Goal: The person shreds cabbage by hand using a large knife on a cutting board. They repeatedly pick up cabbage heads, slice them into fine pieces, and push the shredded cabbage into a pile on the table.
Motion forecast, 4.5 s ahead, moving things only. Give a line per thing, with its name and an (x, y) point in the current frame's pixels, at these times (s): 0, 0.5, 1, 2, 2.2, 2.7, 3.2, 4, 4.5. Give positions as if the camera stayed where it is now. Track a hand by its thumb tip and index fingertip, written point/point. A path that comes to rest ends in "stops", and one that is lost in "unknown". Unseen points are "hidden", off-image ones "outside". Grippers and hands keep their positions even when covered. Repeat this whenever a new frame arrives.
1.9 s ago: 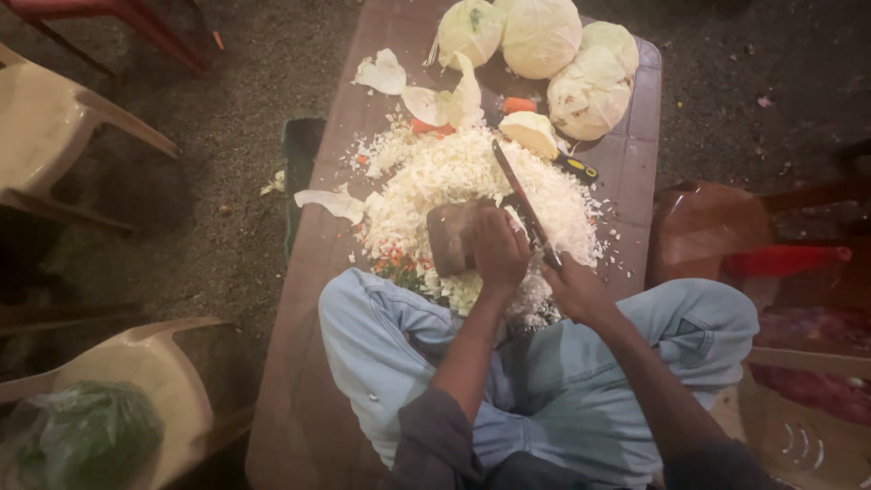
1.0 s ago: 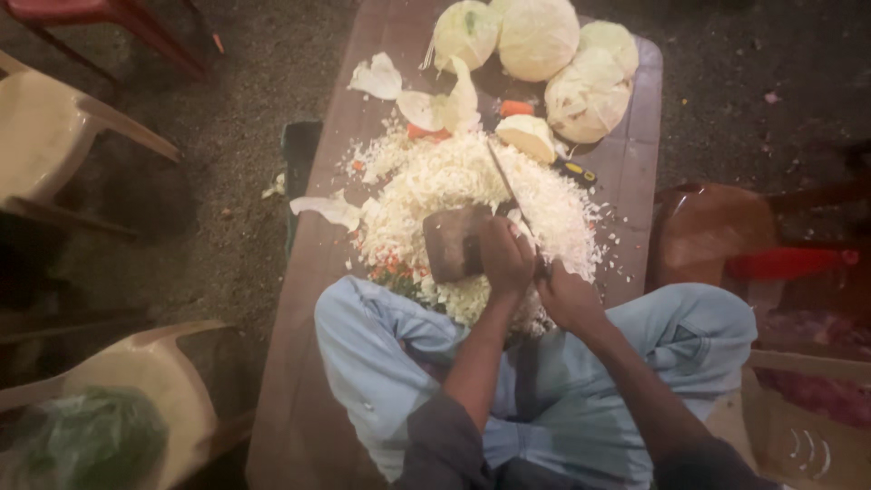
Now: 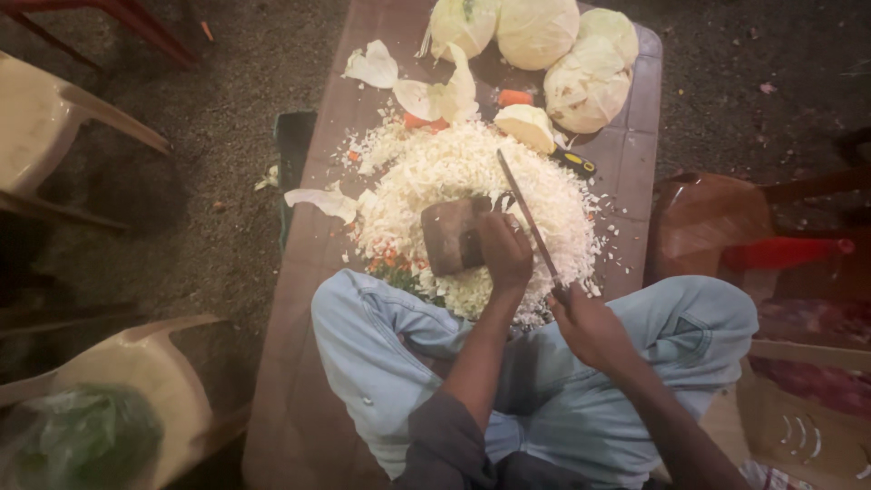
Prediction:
long knife with black handle: (531, 225) (533, 223) (531, 203) (524, 218) (514, 198) (524, 222) (529, 222) (526, 221) (506, 200)
right hand: (552, 301)/(567, 299) (561, 300)/(575, 298) (554, 277)/(567, 278) (547, 291)/(558, 287) (531, 277)/(546, 274) (546, 296)/(557, 295) (555, 297)/(564, 293) (550, 296)/(564, 295) (534, 272)/(549, 269)

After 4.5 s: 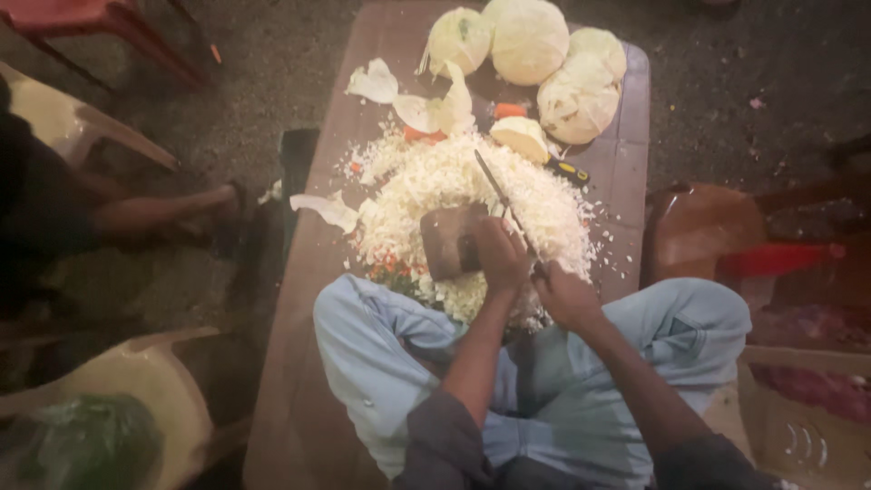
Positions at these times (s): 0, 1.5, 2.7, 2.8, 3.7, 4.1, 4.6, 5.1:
long knife with black handle: (508, 208) (538, 209) (538, 209) (538, 209) (524, 217) (530, 228) (541, 203) (522, 203)
left hand: (509, 223)/(506, 222) (510, 213)/(510, 199) (505, 267)/(517, 215) (502, 265)/(516, 215) (502, 251)/(511, 223) (499, 248)/(513, 224) (508, 255)/(516, 238) (512, 257)/(518, 239)
right hand: (537, 276)/(551, 274) (547, 277)/(556, 275) (548, 279)/(558, 276) (549, 279)/(559, 276) (550, 283)/(564, 282) (556, 291)/(568, 289) (567, 285)/(580, 275) (546, 271)/(563, 271)

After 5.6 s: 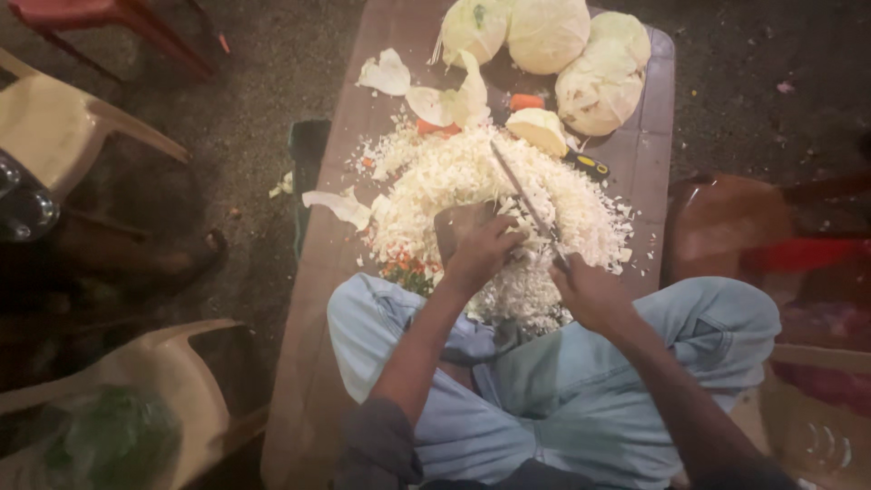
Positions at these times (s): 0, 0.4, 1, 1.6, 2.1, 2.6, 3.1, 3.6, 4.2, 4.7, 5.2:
right hand: (557, 275)/(571, 272) (556, 269)/(572, 268) (565, 294)/(577, 290) (543, 263)/(558, 262) (555, 269)/(570, 270) (564, 268)/(579, 265) (567, 280)/(583, 280) (547, 270)/(561, 268) (559, 279)/(571, 276) (554, 288)/(569, 289) (541, 276)/(556, 271)

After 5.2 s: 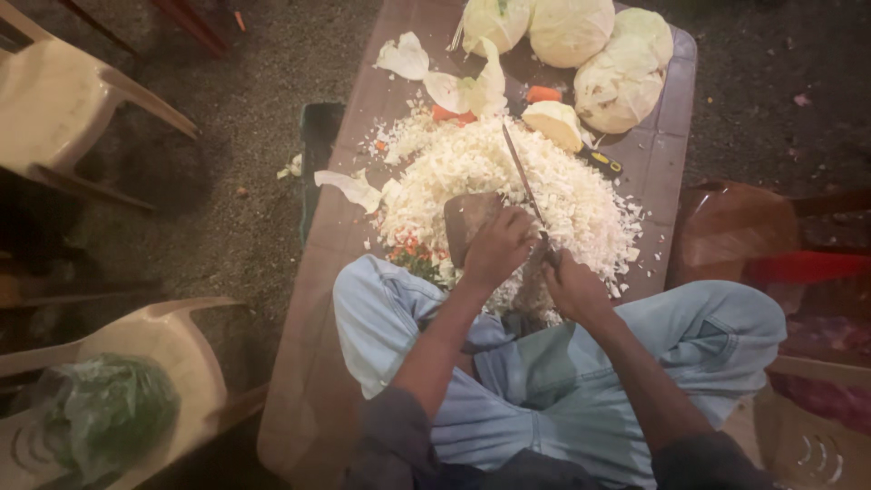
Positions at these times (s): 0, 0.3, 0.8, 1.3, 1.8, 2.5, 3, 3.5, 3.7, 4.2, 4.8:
long knife with black handle: (527, 188) (543, 203) (537, 206) (533, 206) (537, 213) (529, 181) (548, 205) (529, 196) (534, 208) (529, 187) (524, 191)
right hand: (546, 266)/(560, 263) (564, 274)/(578, 270) (569, 279)/(584, 277) (559, 280)/(576, 276) (565, 285)/(579, 280) (550, 263)/(566, 256) (569, 274)/(582, 271) (552, 264)/(568, 264) (555, 278)/(569, 274) (545, 267)/(559, 262) (551, 260)/(566, 256)

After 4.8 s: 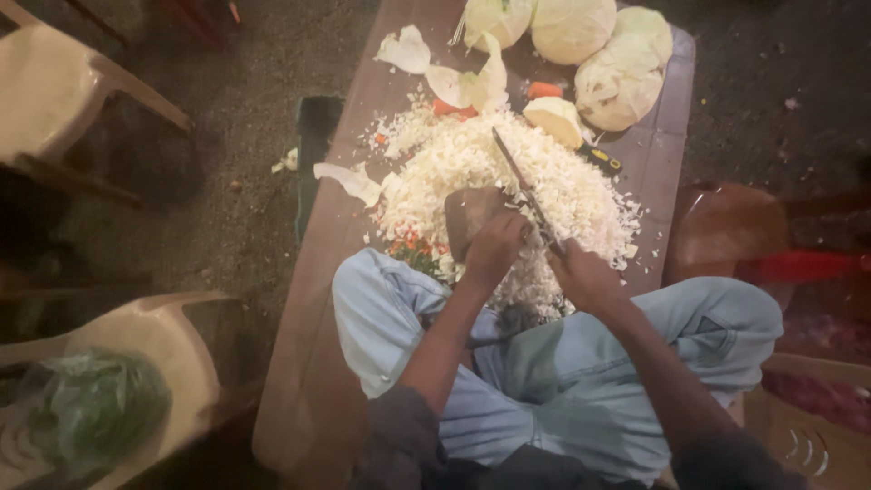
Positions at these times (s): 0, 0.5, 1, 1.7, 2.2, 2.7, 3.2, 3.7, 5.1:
long knife with black handle: (527, 191) (532, 194) (531, 193) (535, 196) (522, 193) (525, 197) (525, 208) stops
right hand: (553, 259)/(567, 255) (560, 265)/(572, 262) (558, 261)/(573, 262) (552, 266)/(563, 265) (537, 266)/(552, 259) (546, 264)/(559, 257) (549, 279)/(563, 279) (540, 284)/(554, 278) (549, 283)/(564, 281)

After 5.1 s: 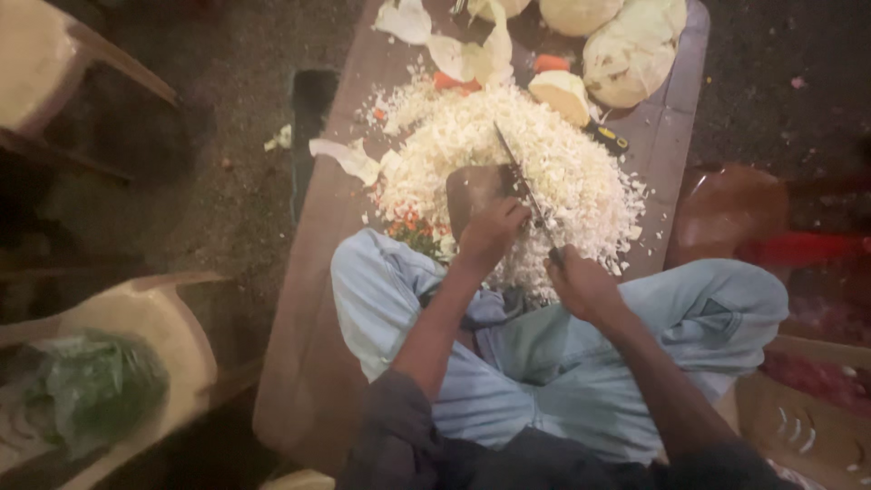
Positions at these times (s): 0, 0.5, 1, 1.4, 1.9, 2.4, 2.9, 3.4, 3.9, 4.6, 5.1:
long knife with black handle: (525, 189) (519, 174) (515, 173) (513, 172) (612, 168) (608, 164) (621, 115) (627, 110) (643, 102) stops
large curled cabbage leaf: (476, 54) (476, 54) (476, 54) (476, 54) (476, 54) (476, 54) (476, 54) (471, 32) (404, 14) (402, 27) (402, 27)
left hand: (517, 224)/(525, 216) (523, 220)/(527, 215) (523, 223)/(526, 219) (518, 222)/(522, 217) (568, 204)/(576, 184) (554, 192)/(551, 159) (540, 167)/(545, 149) (484, 64)/(453, 35) (394, 31)/(359, 16) (473, 60)/(444, 26) (560, 97)/(522, 43)
right hand: (549, 264)/(565, 261) (543, 253)/(556, 245) (539, 254)/(553, 247) (534, 252)/(544, 243) (608, 259)/(612, 261) (600, 253)/(606, 253) (616, 218)/(618, 214) (607, 195)/(607, 195) (615, 193)/(614, 190) (618, 193)/(618, 192) (613, 192)/(611, 191)

